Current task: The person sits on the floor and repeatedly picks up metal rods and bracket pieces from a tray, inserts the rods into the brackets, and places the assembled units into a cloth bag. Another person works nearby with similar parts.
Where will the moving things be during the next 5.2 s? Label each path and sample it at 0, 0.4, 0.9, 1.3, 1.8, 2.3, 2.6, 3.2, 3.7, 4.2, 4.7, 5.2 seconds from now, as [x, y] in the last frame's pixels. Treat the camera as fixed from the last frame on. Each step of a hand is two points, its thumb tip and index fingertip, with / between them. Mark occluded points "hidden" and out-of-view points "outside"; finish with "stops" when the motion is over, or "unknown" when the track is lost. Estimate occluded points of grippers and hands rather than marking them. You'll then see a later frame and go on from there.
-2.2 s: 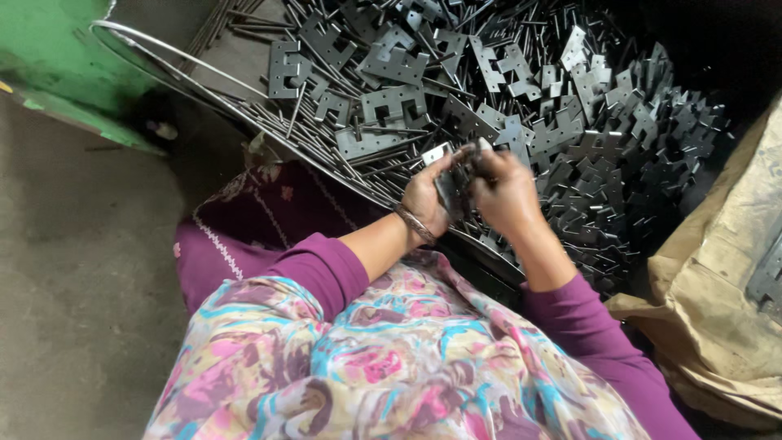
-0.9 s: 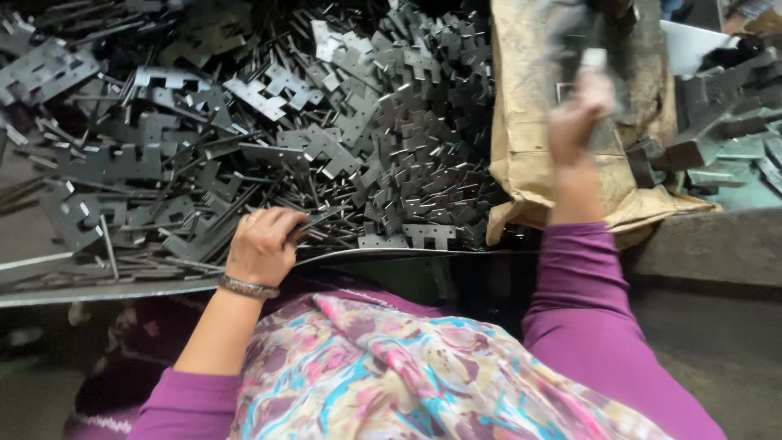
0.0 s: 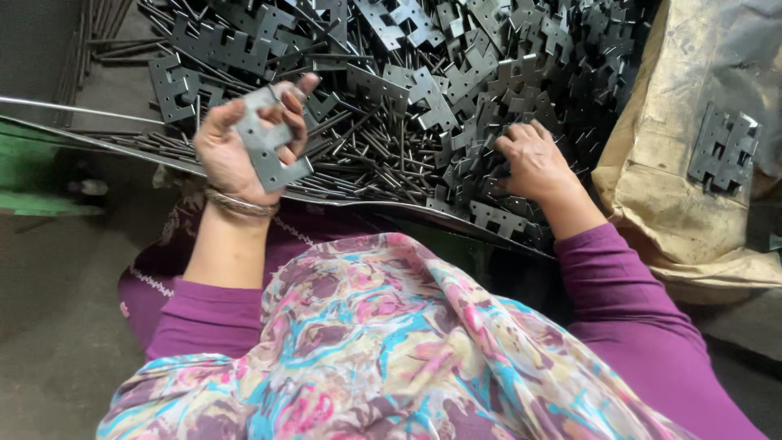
notched metal hinge plate: [271, 137] [319, 142] [312, 158] [317, 154] [297, 127] [297, 158] [365, 197] [733, 125] [712, 155] hidden hidden hidden
notched metal hinge plate: hidden hidden hidden [493, 96] [504, 113] [467, 121] [373, 198] [739, 129] [722, 157] hidden hidden hidden
notched metal hinge plate: hidden hidden hidden hidden hidden hidden hidden hidden [371, 129] [338, 136] [242, 122] [230, 142]
notched metal hinge plate: hidden hidden hidden hidden hidden hidden hidden hidden [438, 130] [437, 125] [522, 88] [347, 98]
left hand: [244, 99]/[287, 82] [330, 151]/[320, 132] [333, 180]/[315, 167] [319, 168]/[318, 160] [310, 135]/[313, 122] [310, 144]/[321, 113] [369, 148]/[391, 145] [289, 163]/[295, 133] [355, 115]/[352, 91] [315, 138]/[306, 117] [272, 147]/[259, 76] [226, 151]/[243, 88]
right hand: [498, 191]/[496, 144] [514, 200]/[508, 175] [537, 171]/[530, 149] [516, 100]/[524, 88] [533, 97]/[535, 93] [480, 137]/[481, 106] [395, 198]/[376, 171] [721, 153]/[746, 119] [455, 133]/[439, 100] [450, 127]/[433, 103] [526, 69]/[537, 40] [379, 114]/[323, 92]

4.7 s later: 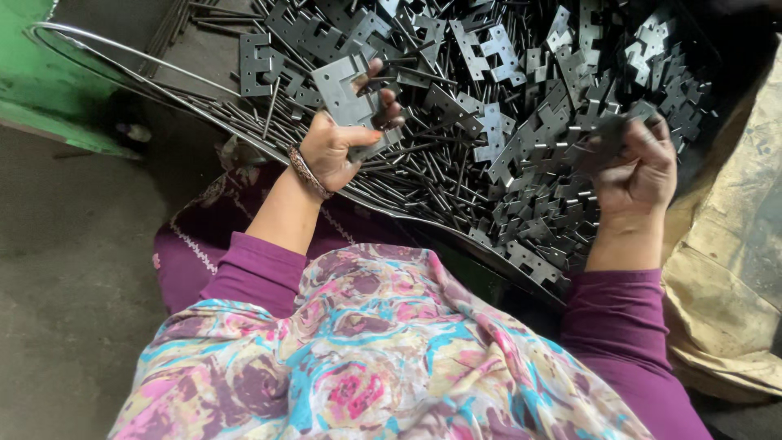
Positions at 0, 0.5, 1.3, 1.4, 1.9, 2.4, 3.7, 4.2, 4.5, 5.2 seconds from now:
notched metal hinge plate: [354, 104] [346, 120] [428, 151] [432, 164] [759, 196] hidden hidden hidden hidden hidden
notched metal hinge plate: [615, 137] [438, 107] [461, 163] [468, 169] [766, 200] hidden hidden hidden hidden hidden
notched metal hinge plate: hidden hidden hidden hidden [405, 159] [383, 102] [769, 209] [777, 227] hidden hidden
notched metal hinge plate: hidden hidden hidden hidden hidden hidden [387, 98] [400, 138] [378, 135] [316, 117]
notched metal hinge plate: hidden hidden hidden hidden hidden hidden hidden [506, 137] [519, 118] [497, 130]
left hand: [376, 134]/[381, 67] [349, 126]/[367, 74] [456, 158]/[447, 156] [452, 151]/[452, 153] [384, 164]/[386, 156] [392, 109]/[390, 106] [399, 157]/[401, 121] [396, 176]/[397, 152] [393, 152]/[372, 113] [332, 153]/[341, 88]
right hand: [625, 121]/[640, 98] [462, 128]/[419, 96] [455, 188]/[459, 163] [476, 186]/[477, 160] [760, 214]/[778, 195] [525, 178]/[517, 162] [726, 212]/[746, 205] [490, 152]/[515, 115] [516, 138]/[522, 118] [451, 146]/[444, 139]

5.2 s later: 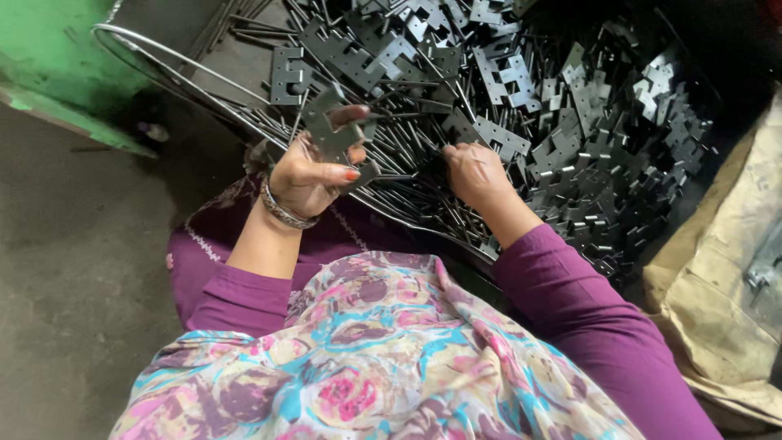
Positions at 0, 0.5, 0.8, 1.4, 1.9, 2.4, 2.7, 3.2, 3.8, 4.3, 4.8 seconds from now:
notched metal hinge plate: [338, 137] [363, 151] [466, 177] outside [771, 269] hidden hidden hidden hidden hidden hidden
notched metal hinge plate: [506, 154] [490, 163] [475, 182] outside [778, 274] hidden hidden hidden hidden hidden hidden
notched metal hinge plate: hidden hidden hidden hidden [378, 124] [402, 122] [382, 134] [382, 153] [436, 173] hidden hidden
notched metal hinge plate: hidden hidden hidden hidden hidden hidden [563, 161] [549, 188] [450, 194] hidden hidden
left hand: [348, 169]/[360, 109] [379, 179]/[390, 116] [498, 196]/[473, 159] [328, 147]/[332, 109] [359, 154]/[351, 133] [411, 123]/[416, 111] [406, 139]/[404, 114] [399, 143]/[403, 134] [441, 165]/[461, 165] [227, 69]/[183, 55] [159, 73]/[166, 71]
right hand: [458, 166]/[451, 158] [495, 192]/[495, 163] [482, 203]/[484, 168] [781, 248]/outside [611, 191]/[619, 159] [521, 159]/[540, 153] [580, 160]/[585, 143] [557, 211]/[561, 190] [457, 215]/[457, 175] [700, 179]/[725, 155] [723, 216]/[736, 196]

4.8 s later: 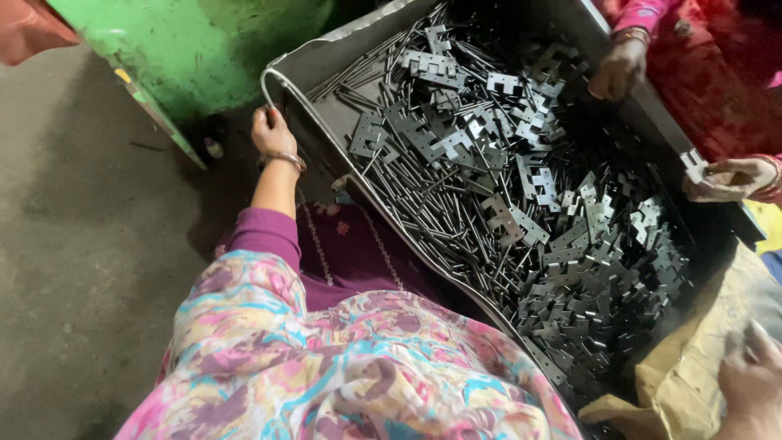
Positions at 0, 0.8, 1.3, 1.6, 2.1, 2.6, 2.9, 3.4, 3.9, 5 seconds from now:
bent wire loop tool: [293, 104] [505, 238] [521, 203] [494, 198] [468, 137] [466, 76] [454, 51] [437, 145] [508, 235] [434, 172]
left hand: [275, 99]/[280, 100] [503, 297]/[499, 297] [425, 160]/[426, 150] [390, 164]/[386, 142] [386, 165]/[382, 148] [386, 164]/[379, 146] [390, 168]/[385, 150] [378, 148]/[378, 131] [371, 145]/[381, 130] [347, 119]/[359, 98]
right hand: [716, 346]/[727, 332] [523, 306]/[501, 240] [552, 272]/[521, 218] [499, 238]/[473, 193] [472, 170]/[485, 143] [456, 107]/[490, 90] [446, 89]/[476, 75] [475, 183]/[480, 149] [554, 295]/[553, 241] [485, 213]/[479, 163]

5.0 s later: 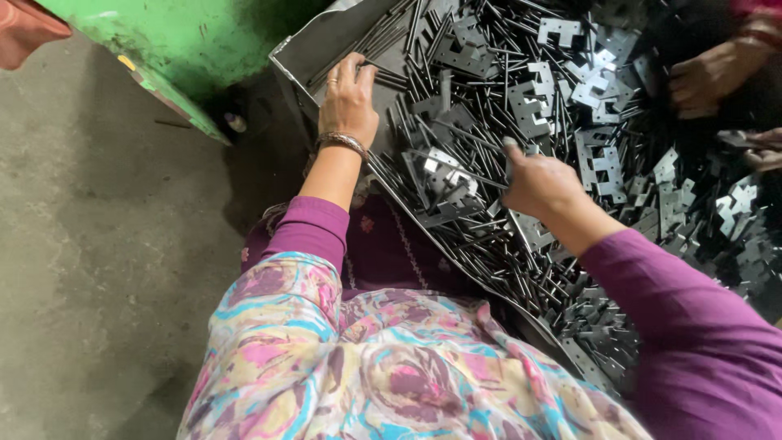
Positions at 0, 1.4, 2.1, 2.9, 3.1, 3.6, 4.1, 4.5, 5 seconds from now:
bent wire loop tool: [458, 153] [379, 114] hidden hidden hidden hidden hidden hidden hidden
notched metal hinge plate: hidden hidden [523, 209] [497, 173] [485, 214] [501, 224] [527, 246] [578, 246] outside
notched metal hinge plate: hidden hidden [642, 305] [631, 275] [599, 269] [596, 251] [600, 266] [595, 245] outside
left hand: [361, 96]/[374, 73] [481, 221]/[487, 209] [500, 213]/[506, 209] [490, 199]/[500, 181] [471, 211]/[474, 212] [492, 219]/[500, 219] [533, 219]/[557, 229] [569, 270]/[569, 231] [447, 187]/[421, 162]
right hand: [515, 197]/[510, 140] [376, 167]/[400, 126] [625, 316]/[648, 295] [640, 282]/[640, 270] [627, 284]/[629, 273] [588, 273]/[596, 246] [578, 272]/[600, 234] [592, 270]/[607, 236] [777, 355]/outside

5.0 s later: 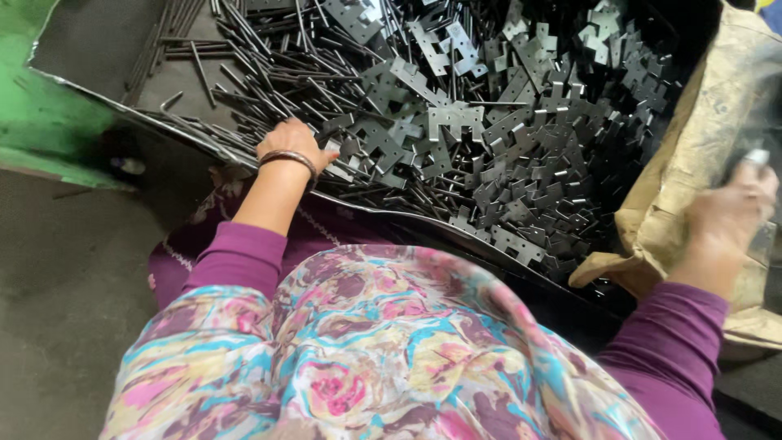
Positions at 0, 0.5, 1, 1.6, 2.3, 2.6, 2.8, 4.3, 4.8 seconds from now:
notched metal hinge plate: [748, 159] [742, 183] hidden hidden hidden hidden hidden hidden hidden
notched metal hinge plate: [754, 161] [748, 185] hidden hidden hidden hidden hidden hidden hidden
notched metal hinge plate: hidden [383, 105] [348, 79] [321, 88] [551, 139] [655, 140] [745, 141] hidden hidden
notched metal hinge plate: hidden hidden [571, 145] [546, 143] [557, 132] [661, 137] [751, 141] hidden hidden
left hand: [339, 150]/[303, 136] [382, 112]/[378, 101] [365, 101]/[345, 80] [337, 63]/[349, 67] [365, 151]/[346, 114] [366, 154]/[358, 119] [383, 167]/[387, 137] [337, 180]/[342, 165] [337, 154]/[339, 147]
right hand: [712, 179]/[751, 149] [520, 157]/[503, 140] [598, 123]/[599, 109] [536, 157]/[539, 118] [574, 163]/[574, 135] [756, 180]/outside [721, 168]/[732, 148] [555, 155]/[560, 149] [538, 164]/[545, 145]

